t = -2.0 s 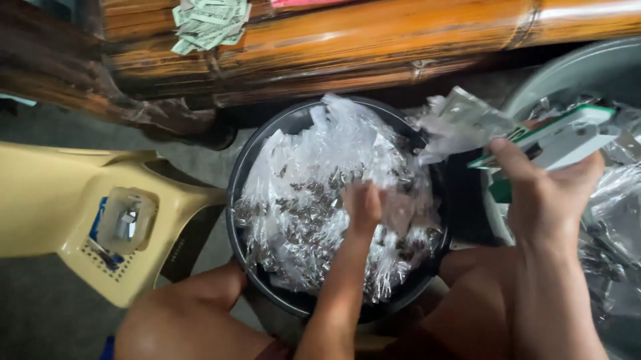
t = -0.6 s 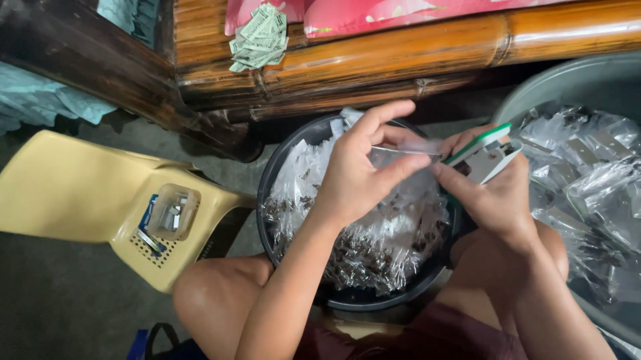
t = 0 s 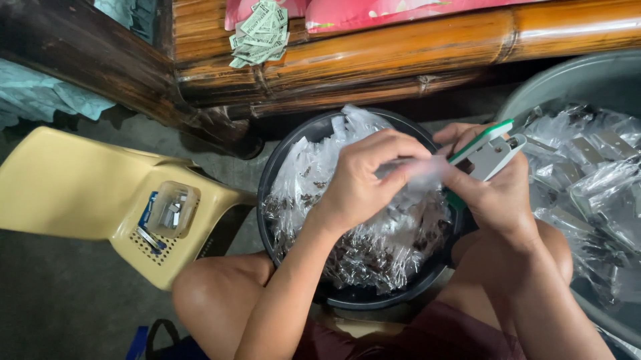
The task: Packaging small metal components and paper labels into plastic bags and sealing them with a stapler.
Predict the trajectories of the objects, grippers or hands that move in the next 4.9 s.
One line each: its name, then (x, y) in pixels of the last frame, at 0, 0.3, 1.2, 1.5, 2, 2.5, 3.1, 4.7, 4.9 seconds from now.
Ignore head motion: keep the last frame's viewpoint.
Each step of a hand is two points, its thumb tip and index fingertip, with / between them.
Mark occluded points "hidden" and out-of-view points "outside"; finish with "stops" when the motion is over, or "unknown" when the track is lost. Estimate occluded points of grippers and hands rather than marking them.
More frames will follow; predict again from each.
green and white stapler: (487, 154) (486, 154) (473, 124) (449, 131) (462, 164) (473, 162) (448, 170) hidden outside
bunch of small filled plastic bags with paper label: (421, 172) (408, 177) (412, 182) (419, 192) (408, 181) (415, 173) (403, 183) hidden outside
left hand: (413, 171)/(425, 160) (425, 201)/(426, 167) (409, 174)/(398, 164) (422, 182)/(414, 177) (398, 174)/(378, 166) (428, 185)/(389, 147) (394, 174)/(390, 153) (386, 249)/(390, 236) (387, 249)/(390, 233)
right hand: (444, 175)/(456, 156) (440, 171)/(455, 166) (453, 103)/(461, 133) (431, 112)/(437, 142) (426, 174)/(444, 168) (436, 171)/(453, 162) (429, 182)/(440, 167) unknown

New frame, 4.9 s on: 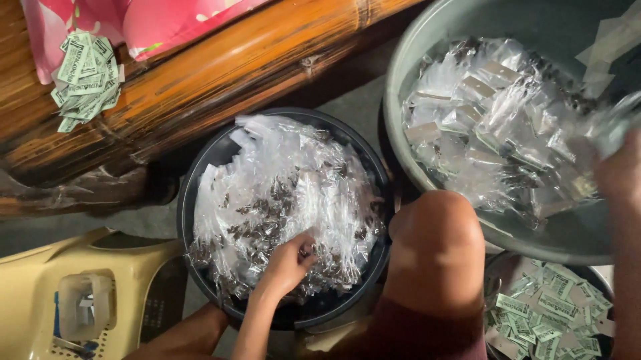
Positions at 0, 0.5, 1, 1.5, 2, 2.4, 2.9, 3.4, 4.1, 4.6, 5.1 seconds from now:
green and white stapler: (616, 125) (479, 128) (337, 127) (332, 121) (318, 141) (334, 127) (332, 121) (333, 162) (306, 195) (317, 174) (291, 145)
green printed label with small filled plastic bags: hidden hidden hidden (55, 73) (220, 145) (288, 140) (288, 128) (291, 169) (231, 223) (226, 223) (265, 212)
left hand: (313, 262)/(312, 243) (203, 167)/(205, 162) (116, 92)/(95, 94) (24, 61)/(34, 67) (223, 155)/(215, 149) (288, 164)/(284, 151) (300, 201)/(299, 213) (248, 190)/(240, 194) (212, 240)/(183, 224) (237, 226)/(204, 215) (276, 211)/(261, 206)
right hand: (582, 154)/(614, 151) (449, 106)/(453, 85) (312, 150)/(315, 136) (309, 141)/(312, 131) (295, 163)/(295, 151) (315, 147)/(319, 135) (310, 134)/(315, 123) (304, 180)/(317, 168) (277, 219)/(285, 195) (287, 186)/(287, 164) (263, 127)/(287, 151)

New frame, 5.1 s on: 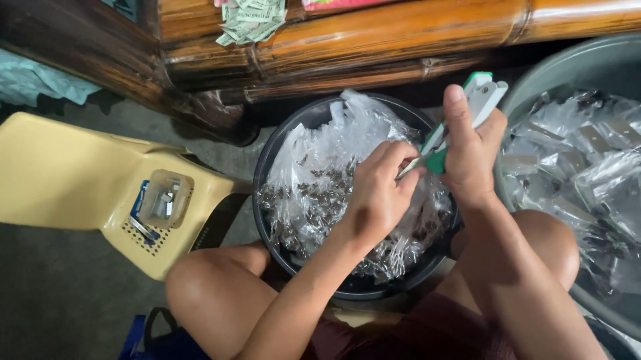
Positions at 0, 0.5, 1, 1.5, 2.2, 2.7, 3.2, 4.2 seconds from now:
green and white stapler: (467, 115) (487, 118) (499, 119) (439, 158) (511, 142) (525, 125) (497, 115) (502, 128)
green printed label with small filled plastic bags: (413, 166) (421, 133) (436, 126) (405, 174) (427, 161) (413, 165) (406, 157) (440, 129)
left hand: (425, 168)/(419, 157) (407, 140)/(407, 129) (363, 184)/(364, 186) (388, 159)/(381, 160) (410, 164)/(424, 154) (407, 160)/(401, 155) (396, 152)/(398, 146) (364, 177)/(360, 183)
right hand: (454, 89)/(453, 121) (450, 133)/(466, 116) (463, 132)/(473, 123) (416, 170)/(433, 157) (456, 160)/(478, 152) (493, 111)/(493, 101) (487, 92)/(491, 98) (470, 139)/(482, 125)

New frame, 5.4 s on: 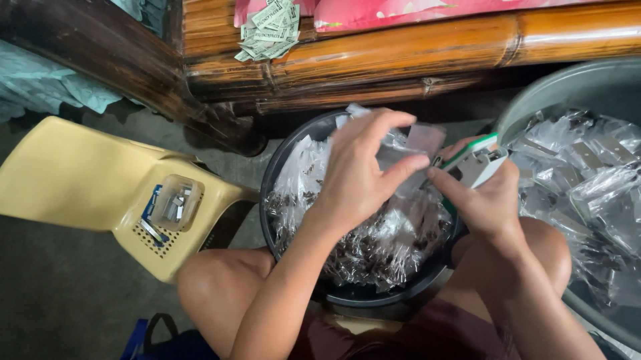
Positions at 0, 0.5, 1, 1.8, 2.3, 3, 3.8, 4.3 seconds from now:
green and white stapler: (475, 163) (484, 163) (463, 124) (461, 135) (516, 159) (474, 169) (442, 178) (458, 185)
green printed label with small filled plastic bags: (413, 152) (418, 172) (415, 185) (421, 186) (390, 173) (420, 172) (402, 177) (415, 182)
left hand: (431, 160)/(416, 128) (423, 186)/(434, 171) (428, 176)/(419, 162) (424, 176)/(411, 170) (383, 163)/(373, 158) (402, 206)/(377, 143) (378, 177)/(392, 165) (422, 192)/(396, 121)
right hand: (426, 175)/(450, 161) (442, 180)/(457, 160) (448, 104)/(454, 132) (454, 115)/(450, 137) (477, 157)/(480, 153) (436, 170)/(454, 165) (421, 184)/(436, 174) (444, 184)/(443, 178)

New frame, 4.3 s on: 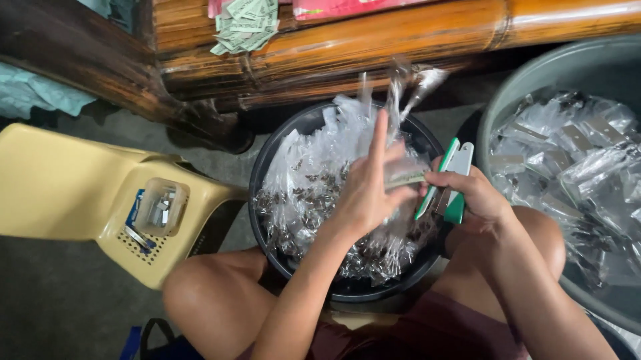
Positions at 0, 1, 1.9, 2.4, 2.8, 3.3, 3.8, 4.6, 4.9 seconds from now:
green and white stapler: (449, 178) hidden (610, 148) (464, 120) (476, 124) (472, 100) (475, 97) (436, 172) (452, 143)
green printed label with small filled plastic bags: (405, 178) outside hidden hidden hidden hidden hidden hidden hidden
green printed label with small filled plastic bags: hidden hidden hidden hidden outside (420, 106) (427, 109) (402, 184) (393, 144)
left hand: (412, 189)/(382, 116) (385, 245)/(390, 229) (348, 189)/(349, 177) (232, 1)/outside (233, 5)/outside (405, 117)/(415, 86) (410, 145)/(389, 127) (384, 177)/(380, 172) (409, 220)/(392, 192)
right hand: (434, 179)/(433, 172) outside (563, 165)/(574, 161) (433, 135)/(437, 124) (442, 140)/(449, 126) (447, 120)/(451, 103) (450, 114)/(466, 93) (416, 187)/(432, 171) (411, 158)/(427, 142)

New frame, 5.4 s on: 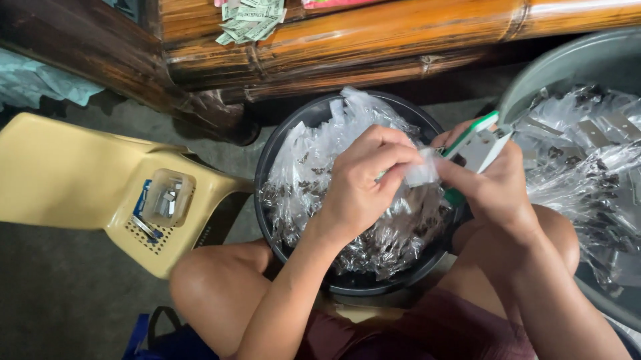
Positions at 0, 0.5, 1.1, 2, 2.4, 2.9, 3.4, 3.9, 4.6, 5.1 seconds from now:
green and white stapler: (477, 148) (521, 133) (491, 114) (485, 132) (474, 143) (472, 144) (440, 153) (497, 150) (469, 117) (502, 114)
green printed label with small filled plastic bags: (421, 166) (404, 161) (404, 149) (432, 149) (425, 158) (422, 157) (401, 176) (430, 172) (421, 170) (415, 141)
left hand: (405, 168)/(418, 162) (406, 166)/(396, 142) (402, 154)/(404, 139) (362, 180)/(358, 179) (360, 185)/(352, 184) (348, 185)/(351, 185) (388, 175)/(383, 170) (419, 170)/(432, 157) (423, 169)/(418, 163) (404, 147)/(403, 138)
right hand: (439, 168)/(448, 146) (478, 120)/(491, 105) (454, 120)/(452, 112) (457, 141)/(471, 129) (450, 156)/(463, 140) (446, 155)/(459, 143) (415, 161)/(433, 150) (454, 167)/(475, 147) (456, 105)/(449, 127) (465, 131)/(472, 114)

